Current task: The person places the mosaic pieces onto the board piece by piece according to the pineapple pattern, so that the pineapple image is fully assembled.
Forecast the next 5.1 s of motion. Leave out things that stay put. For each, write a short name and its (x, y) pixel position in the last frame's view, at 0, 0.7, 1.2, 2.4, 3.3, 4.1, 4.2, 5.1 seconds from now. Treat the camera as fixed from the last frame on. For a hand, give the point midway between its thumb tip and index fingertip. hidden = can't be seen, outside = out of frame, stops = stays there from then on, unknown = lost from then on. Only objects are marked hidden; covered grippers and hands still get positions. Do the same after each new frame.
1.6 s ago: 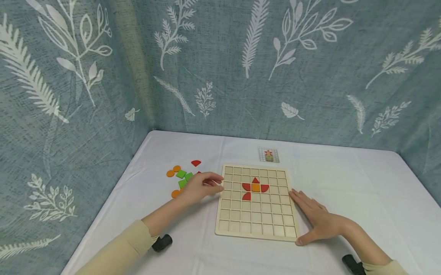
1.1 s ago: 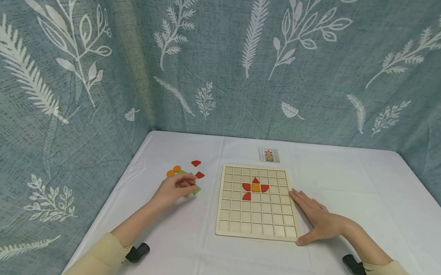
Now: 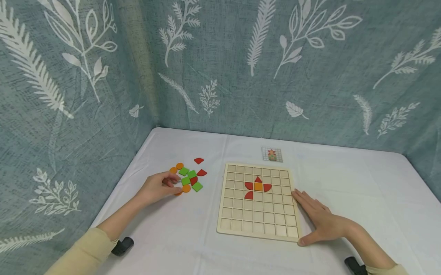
orange round mosaic piece: (178, 192) (179, 190) (219, 187) (259, 195) stops
left hand: (174, 183) (174, 189) (212, 187) (249, 194) (194, 170) (195, 173) (195, 175) (199, 177)

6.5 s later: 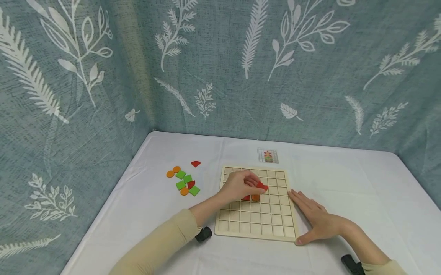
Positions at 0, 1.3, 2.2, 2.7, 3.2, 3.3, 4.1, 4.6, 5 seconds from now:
red quarter-circle mosaic piece: (260, 186) (266, 198) stops
orange round mosaic piece: (170, 174) (170, 174) (170, 174) (170, 174) (170, 174) (170, 174) (171, 174) (185, 175) (210, 180)
left hand: (252, 185) (255, 196) (227, 180) (200, 180) (172, 179) (166, 177) (163, 173) (178, 175) (202, 180)

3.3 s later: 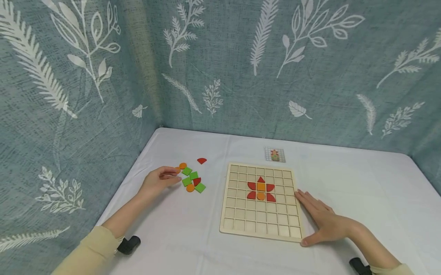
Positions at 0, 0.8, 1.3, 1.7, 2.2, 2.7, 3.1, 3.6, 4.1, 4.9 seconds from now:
orange round mosaic piece: (177, 171) (177, 171) (191, 172) (216, 177) (245, 193) (252, 204) stops
left hand: (172, 173) (169, 169) (184, 172) (208, 178) (236, 192) (244, 203) (244, 202) (244, 203) (228, 191) (175, 179)

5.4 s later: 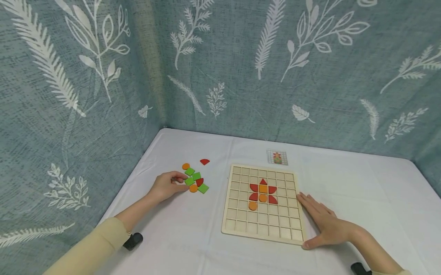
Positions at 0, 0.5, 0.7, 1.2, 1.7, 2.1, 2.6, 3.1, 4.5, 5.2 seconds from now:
green square mosaic piece: (189, 182) (190, 180) (198, 179) (229, 181) (259, 196) (264, 206) stops
left hand: (180, 181) (181, 180) (189, 179) (219, 181) (248, 195) (252, 204) (253, 206) (240, 192) (176, 164) (178, 165)

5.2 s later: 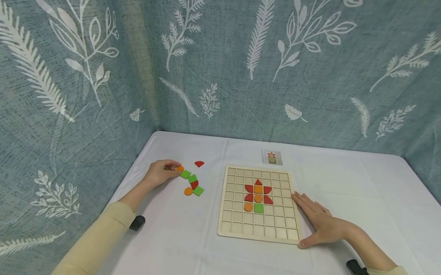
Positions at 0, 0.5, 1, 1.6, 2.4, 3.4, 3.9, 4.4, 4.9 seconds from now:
orange round mosaic piece: (180, 169) (186, 166) (213, 174) (252, 192) (270, 209) stops
left hand: (173, 168) (179, 167) (206, 175) (244, 192) (259, 207) (254, 201) (215, 184) (183, 181) (176, 173)

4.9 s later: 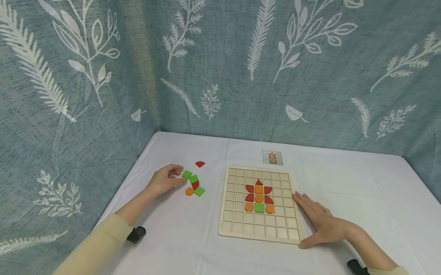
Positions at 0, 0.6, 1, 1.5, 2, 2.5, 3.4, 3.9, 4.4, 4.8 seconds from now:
green square mosaic piece: (187, 174) (187, 175) (187, 173) (211, 182) (240, 206) (250, 217) stops
left hand: (177, 173) (179, 174) (180, 173) (203, 183) (231, 205) (240, 214) (235, 208) (213, 189) (187, 178) (182, 186)

